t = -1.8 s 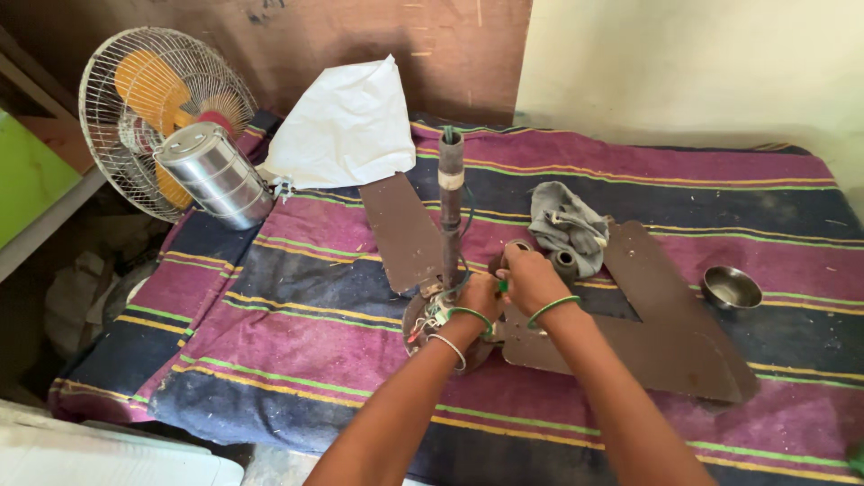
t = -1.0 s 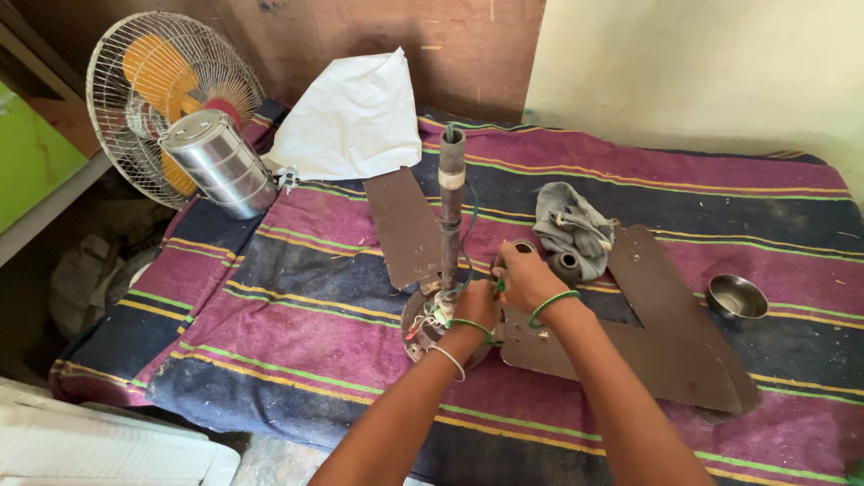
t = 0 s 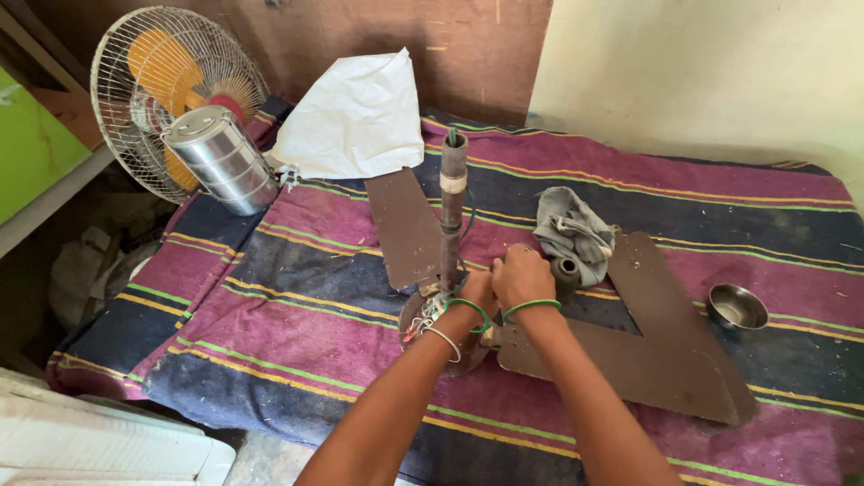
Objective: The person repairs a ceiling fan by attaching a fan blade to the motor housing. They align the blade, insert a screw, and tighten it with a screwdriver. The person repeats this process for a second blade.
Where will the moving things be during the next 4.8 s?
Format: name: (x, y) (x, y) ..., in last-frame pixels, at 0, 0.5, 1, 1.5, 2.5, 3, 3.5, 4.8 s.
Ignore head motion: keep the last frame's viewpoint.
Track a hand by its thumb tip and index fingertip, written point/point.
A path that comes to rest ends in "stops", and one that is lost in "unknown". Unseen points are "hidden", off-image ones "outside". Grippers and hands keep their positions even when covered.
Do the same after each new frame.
left hand: (500, 298)/(496, 294) (505, 300)/(496, 298) (501, 299)/(497, 295) (497, 299)/(495, 295) (503, 293)/(498, 290) (507, 286)/(506, 284) (511, 304)/(499, 300) (513, 313)/(504, 303)
right hand: (494, 260)/(509, 260) (498, 263)/(520, 270) (496, 285)/(503, 266) (501, 280)/(508, 272) (494, 276)/(502, 270) (502, 285)/(505, 273) (512, 292)/(510, 281) (523, 293)/(523, 288)

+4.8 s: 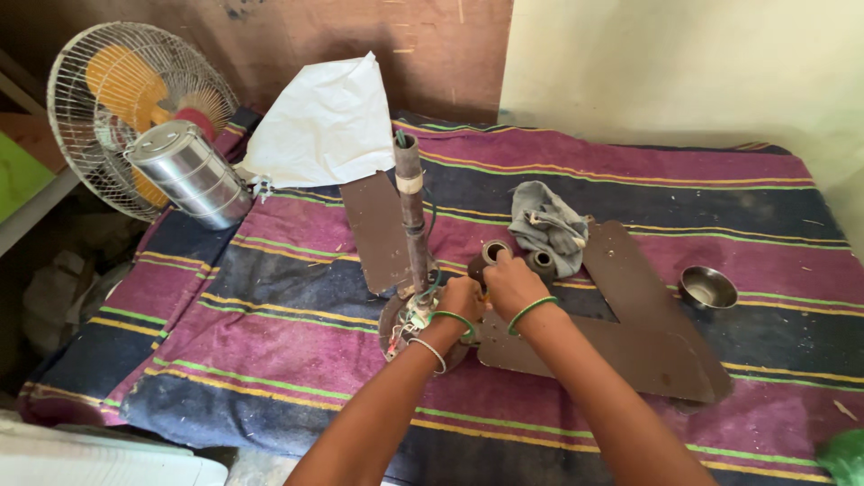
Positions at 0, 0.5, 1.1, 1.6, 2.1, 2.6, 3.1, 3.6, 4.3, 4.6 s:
yellow and green screwdriver: (482, 293) hidden hidden hidden hidden hidden hidden hidden (504, 308) (509, 360)
left hand: (490, 307)/(480, 297) (470, 295)/(471, 292) (480, 295)/(480, 287) (484, 301)/(484, 290) (480, 301)/(475, 299) (479, 285)/(472, 290) (481, 290)/(475, 288) (491, 301)/(486, 292) (493, 317)/(490, 304) (485, 356)/(485, 335)
right hand: (495, 287)/(494, 281) (473, 281)/(475, 274) (478, 261)/(485, 258) (479, 266)/(488, 262) (483, 296)/(479, 280) (470, 291)/(471, 282) (469, 275)/(476, 264) (479, 260)/(486, 257) (513, 298)/(523, 296) (526, 364)/(533, 358)

